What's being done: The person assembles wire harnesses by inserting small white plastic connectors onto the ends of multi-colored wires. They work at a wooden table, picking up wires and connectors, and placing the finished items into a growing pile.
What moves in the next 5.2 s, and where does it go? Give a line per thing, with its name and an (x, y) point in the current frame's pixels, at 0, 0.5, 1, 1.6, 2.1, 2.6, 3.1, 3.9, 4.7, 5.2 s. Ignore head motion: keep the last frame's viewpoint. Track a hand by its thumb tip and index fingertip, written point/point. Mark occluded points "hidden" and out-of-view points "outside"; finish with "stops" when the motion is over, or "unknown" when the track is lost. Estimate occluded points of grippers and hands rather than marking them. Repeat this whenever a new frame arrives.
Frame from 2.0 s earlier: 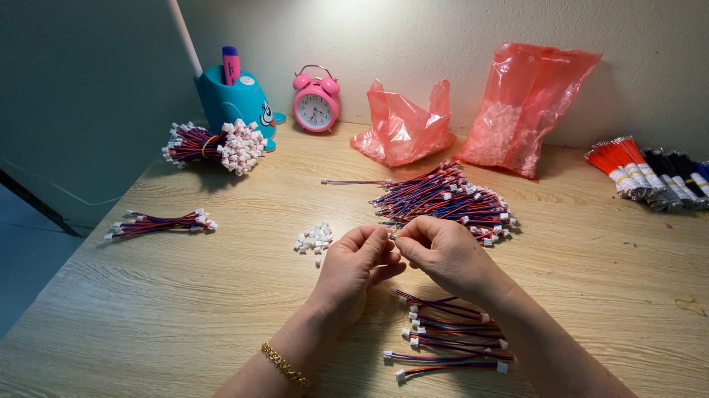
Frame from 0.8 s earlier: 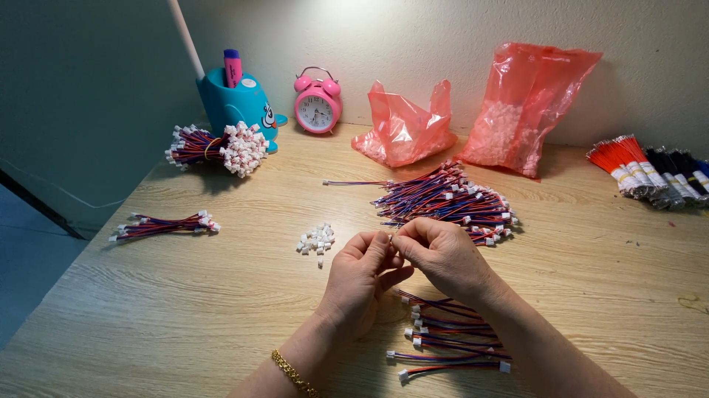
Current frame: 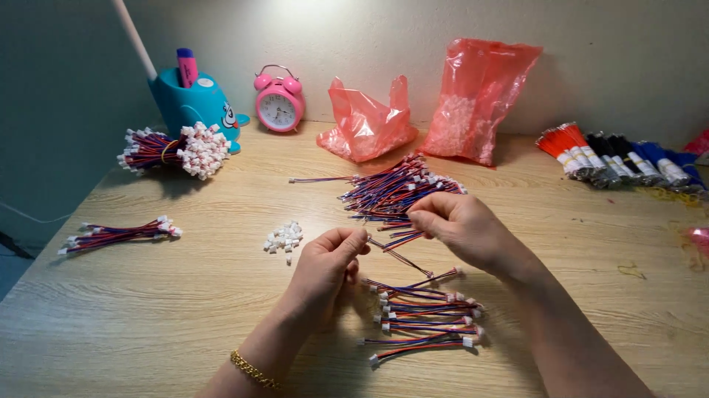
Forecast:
red, blue and orange wire harness: (399, 258) (408, 275) (430, 301) hidden hidden hidden hidden hidden hidden hidden
red, blue and orange wire harness: (401, 241) (401, 241) (425, 231) (401, 268) (401, 253) (394, 240) (358, 243) (361, 233) stops
left hand: (365, 229)/(366, 239) (380, 260)/(381, 258) (405, 302)/(405, 303) (402, 263)/(393, 267) (393, 252)/(393, 267) (364, 245)/(366, 247) (356, 231)/(364, 238) (357, 232)/(359, 235) stops
right hand: (416, 216)/(408, 218) (459, 232)/(458, 224) (444, 229)/(443, 232) (412, 268)/(413, 266) (414, 241)/(415, 253) (435, 226)/(435, 236) (376, 243)/(372, 250) (376, 233)/(372, 241) stops

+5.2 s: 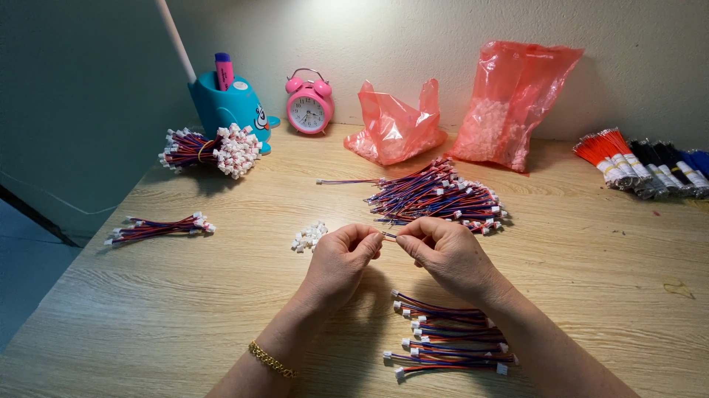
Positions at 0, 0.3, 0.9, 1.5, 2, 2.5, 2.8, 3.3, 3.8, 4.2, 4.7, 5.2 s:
red, blue and orange wire harness: (391, 235) (393, 237) (392, 242) (391, 240) (395, 239) (393, 245) (393, 246) (394, 245) (396, 243) (393, 247) (393, 253) (394, 254)
small white plastic connector: (315, 260) (315, 260) (315, 260) (315, 260) (315, 260) (315, 260) (315, 260) (339, 255) (363, 250) (383, 247) (384, 253) (385, 254)
left hand: (381, 235)/(382, 238) (385, 235)/(388, 239) (386, 236)/(386, 241) (382, 234)/(387, 247) (383, 234)/(387, 241) (390, 242)/(393, 256) (385, 239)/(388, 247) (315, 266)/(304, 255) (340, 246)/(342, 244) (383, 248)/(379, 241) (383, 256)/(384, 245) (383, 257)/(383, 247)
right hand: (401, 240)/(394, 239) (404, 242)/(399, 243) (402, 245)/(398, 250) (400, 240)/(397, 247) (404, 239)/(403, 245) (403, 246)/(398, 250) (404, 245)/(399, 249) (405, 245)/(402, 251) (408, 245)/(404, 252) (406, 246)/(404, 256) (403, 252)/(404, 264) (403, 252)/(405, 265)

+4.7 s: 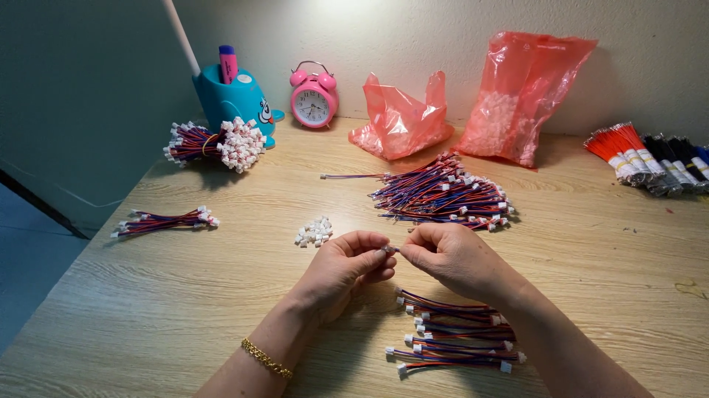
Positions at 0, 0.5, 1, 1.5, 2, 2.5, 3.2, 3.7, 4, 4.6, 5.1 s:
red, blue and orange wire harness: (397, 250) (398, 251) (397, 251) (398, 248) (400, 250) (398, 253) (396, 252) (396, 249) (434, 271) (444, 296) (444, 296)
small white plastic connector: (388, 250) (389, 251) (391, 251) (393, 247) (394, 250) (394, 252) (392, 250) (393, 248) (397, 259) (401, 293) (401, 293)
left hand: (387, 252)/(388, 241) (386, 254)/(387, 244) (388, 251)/(390, 243) (389, 248)/(390, 242) (389, 249)/(392, 243) (391, 251)/(393, 245) (389, 250)/(392, 242) (389, 247)/(392, 239) (396, 259)/(400, 251) (397, 270)/(404, 265) (383, 246)/(389, 237)
right hand: (407, 249)/(408, 261) (407, 248)/(409, 262) (405, 250)/(408, 263) (408, 247)/(407, 261) (409, 248)/(410, 261) (406, 252)/(407, 263) (400, 254)/(403, 264) (402, 250)/(402, 261) (479, 205)/(472, 203) (496, 220)/(484, 215) (492, 214)/(484, 207)

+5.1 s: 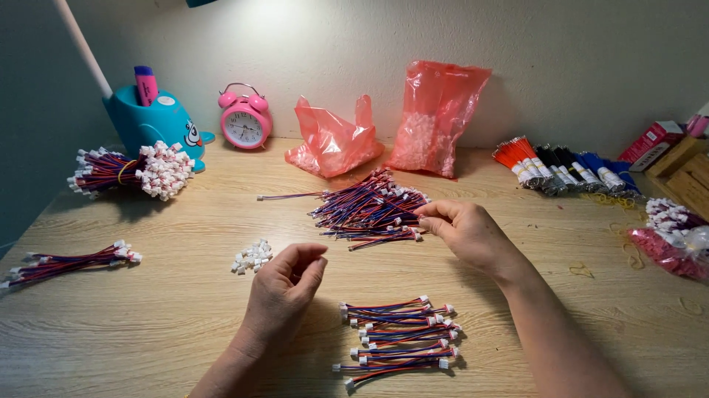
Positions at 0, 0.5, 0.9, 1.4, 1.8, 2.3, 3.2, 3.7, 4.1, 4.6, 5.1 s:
red, blue and orange wire harness: (384, 240) (357, 276) (360, 275) (366, 260) (346, 270) (340, 260) (335, 256) (334, 253) (333, 254) (335, 258) (337, 262)
left hand: (323, 263)/(328, 253) (356, 282)/(354, 264) (357, 276)/(355, 282) (325, 268)/(328, 271) (330, 272)/(332, 272) (318, 250)/(326, 256) (324, 258)/(325, 259) (320, 251)/(319, 245) (323, 255)/(327, 259) stops
right hand: (421, 222)/(414, 217) (371, 279)/(366, 276) (364, 283)/(364, 282) (403, 254)/(405, 263) (355, 265)/(350, 258) (354, 259)/(352, 270) (343, 257)/(338, 254) (347, 253)/(340, 255) (346, 255)/(340, 255) (348, 260)/(341, 264) (349, 265)/(345, 270)

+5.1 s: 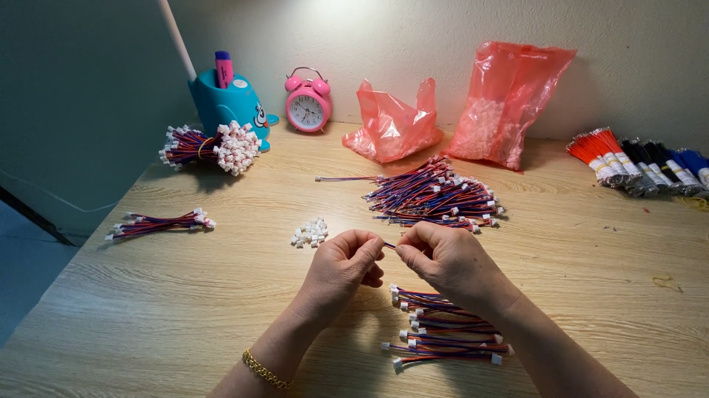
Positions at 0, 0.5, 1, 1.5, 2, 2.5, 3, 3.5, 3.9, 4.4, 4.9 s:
left hand: (382, 239)/(383, 246) (374, 237)/(379, 246) (380, 240)/(387, 247) (386, 241)/(388, 248) (331, 227)/(328, 214) (315, 249)/(313, 251) (332, 255)/(332, 254) (382, 259)/(381, 251) stops
right hand: (403, 249)/(399, 253) (403, 244)/(393, 250) (404, 246)/(399, 249) (401, 249)/(398, 254) (411, 248)/(406, 254) (412, 248)/(405, 255) (408, 251)/(401, 257) (403, 258)/(403, 266) stops

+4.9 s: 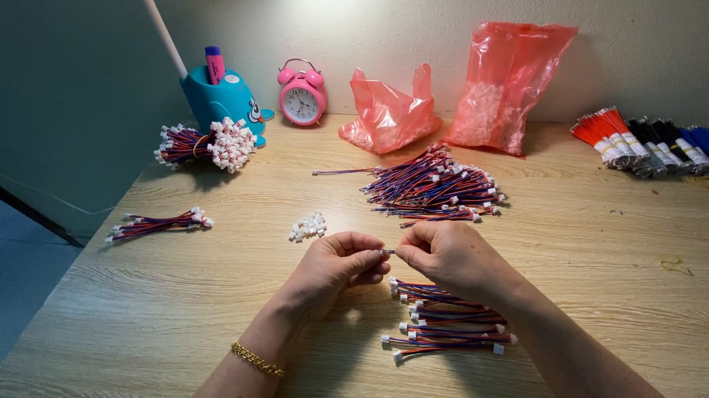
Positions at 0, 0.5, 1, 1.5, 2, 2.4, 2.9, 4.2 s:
red, blue and orange wire harness: (392, 252) (392, 252) (388, 249) (389, 249) (390, 241) (389, 247) (436, 271) (422, 271)
red, blue and orange wire harness: hidden hidden hidden hidden hidden hidden (438, 221) (405, 252)
small white plastic connector: (384, 252) (385, 252) (382, 248) (387, 248) (377, 240) (385, 247) (395, 275) (392, 274)
left hand: (379, 254)/(380, 246) (382, 252)/(382, 246) (380, 249)/(379, 237) (386, 249)/(388, 242) (373, 241)/(376, 234) (381, 247)/(383, 239) (398, 261)/(399, 261) (401, 255)/(406, 254)
right hand: (401, 247)/(402, 260) (400, 247)/(401, 261) (395, 250)/(396, 261) (395, 247)/(394, 256) (404, 245)/(401, 251) (392, 245)/(391, 254) (477, 214)/(473, 219) (411, 261)/(413, 248)

